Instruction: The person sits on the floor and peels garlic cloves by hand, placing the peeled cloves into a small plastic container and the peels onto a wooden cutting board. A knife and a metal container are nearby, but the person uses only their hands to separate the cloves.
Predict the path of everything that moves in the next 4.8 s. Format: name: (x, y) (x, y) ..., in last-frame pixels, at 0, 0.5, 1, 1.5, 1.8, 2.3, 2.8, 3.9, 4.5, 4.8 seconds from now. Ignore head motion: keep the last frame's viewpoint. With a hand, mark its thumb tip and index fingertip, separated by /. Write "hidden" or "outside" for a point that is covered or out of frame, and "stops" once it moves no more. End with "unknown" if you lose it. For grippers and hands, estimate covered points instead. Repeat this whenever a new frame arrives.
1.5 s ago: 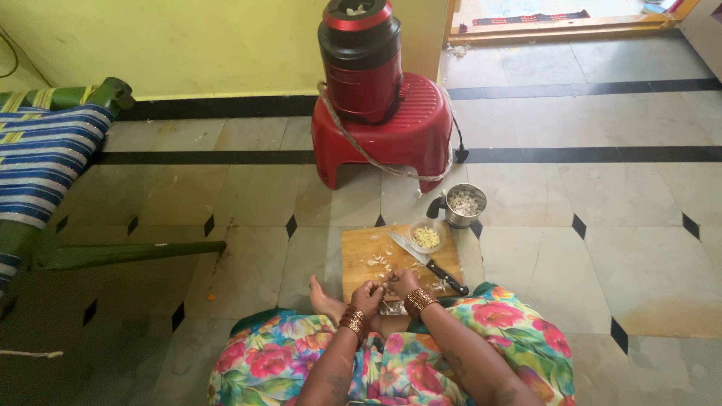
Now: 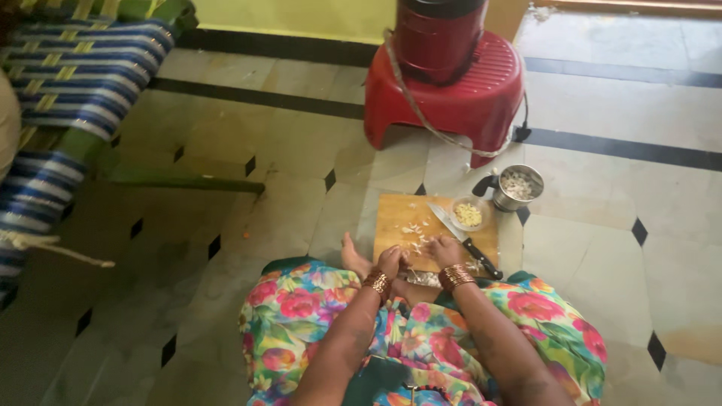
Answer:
left hand: (405, 240)/(410, 248) (416, 248)/(415, 252) (413, 247)/(413, 251) (412, 249)/(413, 252) (414, 251)/(411, 256) (405, 245)/(406, 250) (413, 245)/(413, 251) (409, 248)/(408, 251) (414, 251)/(411, 253) (415, 252)/(413, 255)
right hand: (427, 234)/(423, 237) (414, 252)/(416, 245) (413, 253)/(416, 250) (413, 254)/(414, 253) (413, 256)/(412, 253) (422, 244)/(423, 239) (414, 248)/(415, 245) (409, 251)/(412, 249) stops

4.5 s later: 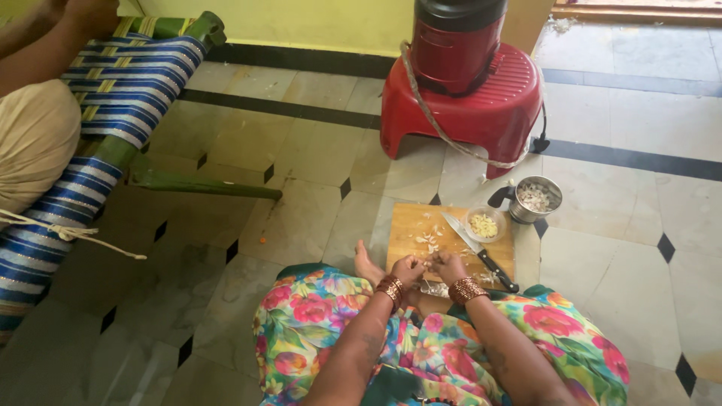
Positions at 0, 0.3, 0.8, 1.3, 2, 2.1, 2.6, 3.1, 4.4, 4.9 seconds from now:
left hand: (429, 260)/(426, 262) (430, 261)/(427, 264) (427, 259)/(427, 262) (428, 255)/(425, 263) (432, 258)/(429, 260) (430, 258)/(429, 260) (430, 261)/(428, 264) (430, 261)/(426, 263) (421, 247)/(426, 256) (436, 255)/(428, 260)
right hand: (426, 260)/(423, 258) (425, 260)/(424, 258) (427, 261)/(422, 259) (439, 248)/(436, 250) (430, 257)/(429, 255) (430, 256)/(428, 255) (427, 261)/(425, 258) (428, 262)/(424, 258) (433, 257)/(428, 251) (434, 259)/(431, 252)

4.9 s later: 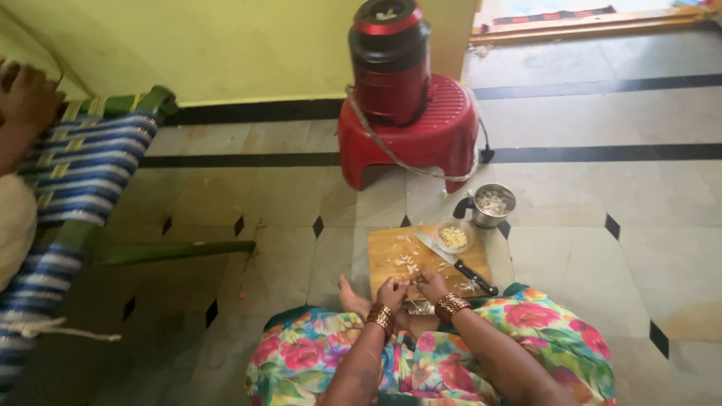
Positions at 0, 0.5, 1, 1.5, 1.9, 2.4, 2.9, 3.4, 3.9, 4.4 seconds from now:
garlic clove: hidden hidden hidden hidden hidden hidden hidden (426, 268) (404, 285) (406, 285)
right hand: (413, 280)/(408, 273) (414, 281)/(410, 275) (409, 284)/(410, 281) (417, 272)/(414, 268) (458, 238)/(462, 218) (415, 283)/(403, 265) (424, 275)/(420, 273) (424, 271)/(426, 266) (407, 283)/(406, 282) (407, 282)/(406, 279)

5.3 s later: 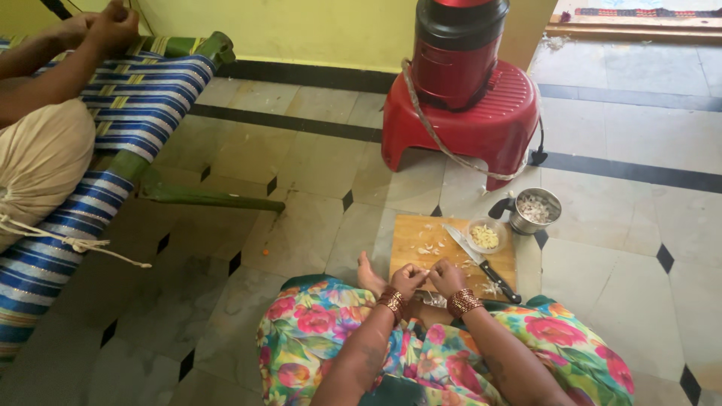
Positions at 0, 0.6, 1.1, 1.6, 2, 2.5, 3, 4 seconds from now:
garlic clove: (429, 273) (427, 274) (427, 274) (422, 268) (425, 270) (425, 277) (454, 273) (448, 275)
left hand: (430, 267)/(428, 270) (429, 271)/(430, 272) (429, 269)/(430, 271) (421, 259)/(423, 264) (427, 266)/(428, 271) (426, 271)/(426, 278) (415, 282)/(411, 280) (412, 286)/(413, 281)
right hand: (427, 268)/(432, 268) (427, 274)/(435, 275) (427, 270)/(431, 273) (426, 269)/(428, 274) (427, 272)/(425, 265) (418, 280)/(419, 275) (448, 267)/(449, 266) (450, 273)/(452, 265)

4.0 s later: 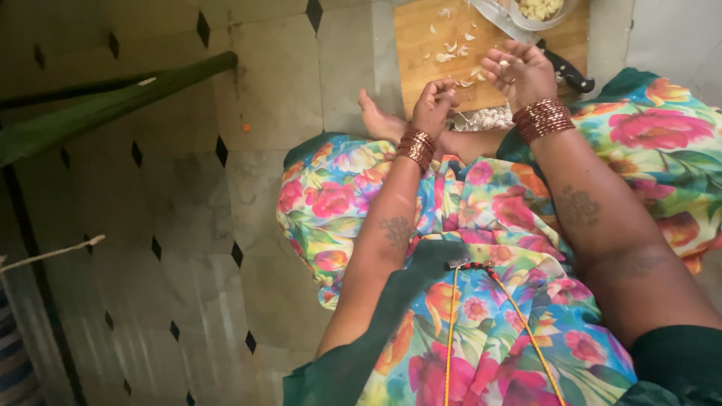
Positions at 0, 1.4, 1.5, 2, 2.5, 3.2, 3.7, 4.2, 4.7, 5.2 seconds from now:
garlic clove: hidden hidden hidden hidden hidden (449, 73) (446, 77) (453, 80) (454, 75) (463, 80)
left hand: (452, 92)/(452, 83) (481, 107)/(481, 87) (481, 106)/(480, 88) (486, 105)/(486, 84) (463, 89)/(458, 67) (450, 68)/(446, 61) (432, 73)/(437, 71) (444, 80)/(448, 80) (449, 79)/(450, 75) (456, 84)/(460, 76)
right hand: (506, 60)/(507, 45) (484, 85)/(471, 79) (464, 78)/(448, 74) (448, 94)/(433, 93) (544, 65)/(532, 62) (481, 74)/(481, 67) (472, 69)/(469, 65) (460, 79)/(462, 76) (507, 43)/(509, 43) (470, 80)/(468, 76)

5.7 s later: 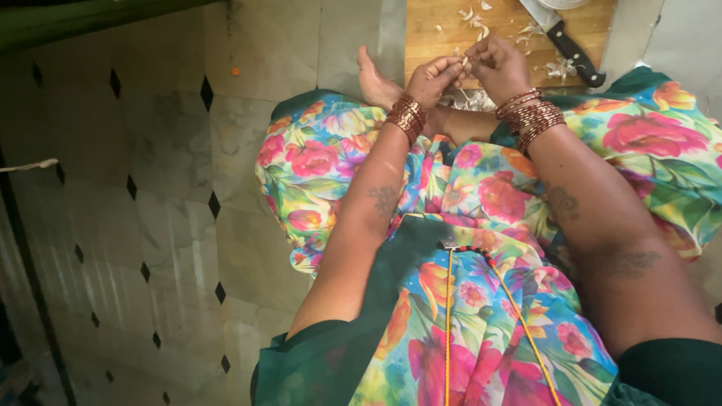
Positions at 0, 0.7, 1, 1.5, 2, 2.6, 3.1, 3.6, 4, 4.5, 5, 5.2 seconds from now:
garlic clove: (466, 63) (463, 66) (464, 66) (460, 67) (462, 66) (466, 64) (515, 34) (501, 47) hidden hidden hidden hidden
left hand: (458, 66)/(466, 62) (458, 68)/(464, 67) (456, 68)/(463, 67) (455, 68)/(459, 67) (457, 66)/(457, 68) (455, 64)/(459, 60) (447, 54)/(447, 36) (453, 55)/(446, 44) (446, 55)/(449, 56) (442, 46)/(453, 55) (455, 58)/(462, 54) (459, 58)/(465, 55)
right hand: (471, 66)/(472, 57) (470, 71)/(468, 61) (468, 71)/(466, 62) (463, 72)/(460, 64) (461, 76)/(464, 69) (469, 63)/(472, 57) (517, 33)/(519, 28) (501, 46)/(504, 42) (488, 55)/(489, 57) (488, 57)/(486, 57) (488, 41)/(487, 41) (481, 46)/(481, 45)

